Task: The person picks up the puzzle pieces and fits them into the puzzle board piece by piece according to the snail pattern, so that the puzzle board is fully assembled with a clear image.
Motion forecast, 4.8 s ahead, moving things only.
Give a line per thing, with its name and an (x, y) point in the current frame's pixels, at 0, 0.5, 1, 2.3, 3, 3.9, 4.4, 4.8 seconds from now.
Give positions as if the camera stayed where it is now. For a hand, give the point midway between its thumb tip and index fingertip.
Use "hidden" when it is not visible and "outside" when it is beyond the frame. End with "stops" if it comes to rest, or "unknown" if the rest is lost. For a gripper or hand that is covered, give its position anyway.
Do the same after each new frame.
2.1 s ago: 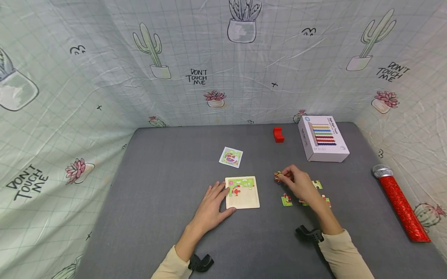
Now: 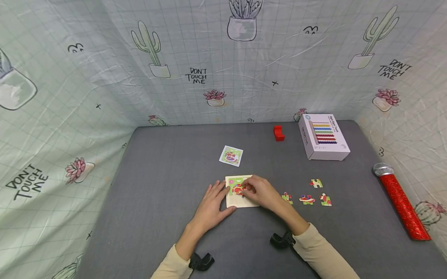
right hand: (240, 190) (239, 191) (240, 190) (288, 180) (310, 180) (316, 183) stops

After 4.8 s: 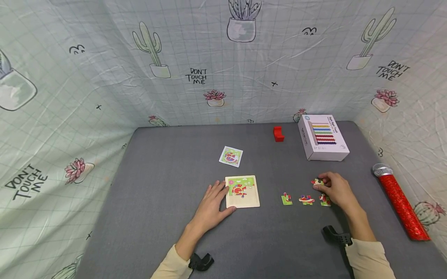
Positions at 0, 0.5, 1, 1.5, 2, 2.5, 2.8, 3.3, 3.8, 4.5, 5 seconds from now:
green and cream edge puzzle piece: (318, 182) (313, 179) (298, 175) (280, 175) (264, 180) (253, 187) (250, 188) stops
right hand: (316, 184) (315, 178) (301, 175) (283, 175) (267, 180) (255, 186) (251, 188) (248, 192) (248, 191) (251, 189) (261, 189)

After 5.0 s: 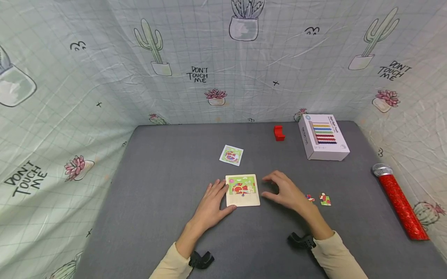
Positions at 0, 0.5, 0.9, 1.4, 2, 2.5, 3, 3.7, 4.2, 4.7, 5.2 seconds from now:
mostly green corner puzzle piece: (287, 198) (287, 198) (287, 198) (287, 198) (288, 197) (286, 192) (273, 189) (252, 189) (240, 193) (235, 198) (234, 199)
right hand: (262, 189) (274, 193) (281, 196) (284, 196) (284, 197) (282, 192) (271, 188) (250, 187) (238, 191) (232, 196) (232, 198)

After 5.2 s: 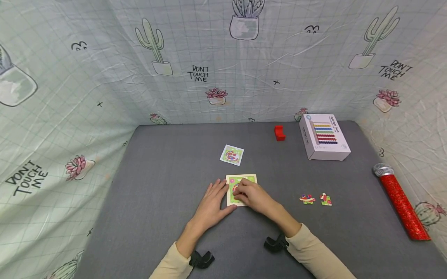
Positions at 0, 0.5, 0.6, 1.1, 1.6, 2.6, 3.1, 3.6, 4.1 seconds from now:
right hand: (233, 198) (233, 195) (234, 194) (247, 191) (269, 186) (308, 195) (308, 199) (309, 200) (310, 193)

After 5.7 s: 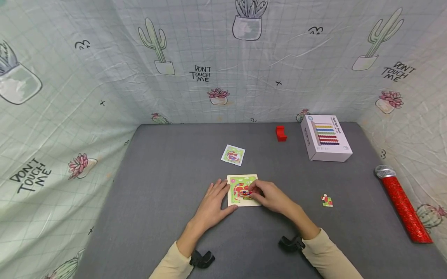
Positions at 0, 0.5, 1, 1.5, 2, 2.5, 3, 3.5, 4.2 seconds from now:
right hand: (248, 195) (245, 198) (244, 199) (254, 194) (277, 190) (304, 190) (318, 194) (324, 200) (328, 201)

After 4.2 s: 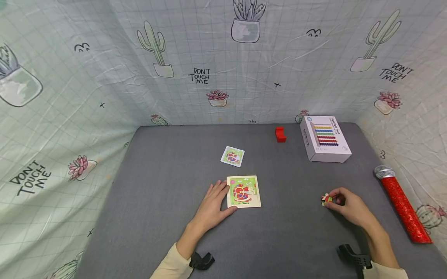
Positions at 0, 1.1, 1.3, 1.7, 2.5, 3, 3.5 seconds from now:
green and red corner puzzle piece: (327, 200) (294, 187) (284, 187) (273, 191) (254, 198) (253, 199) hidden
right hand: (327, 202) (297, 187) (287, 188) (274, 193) (256, 198) (253, 199) unknown

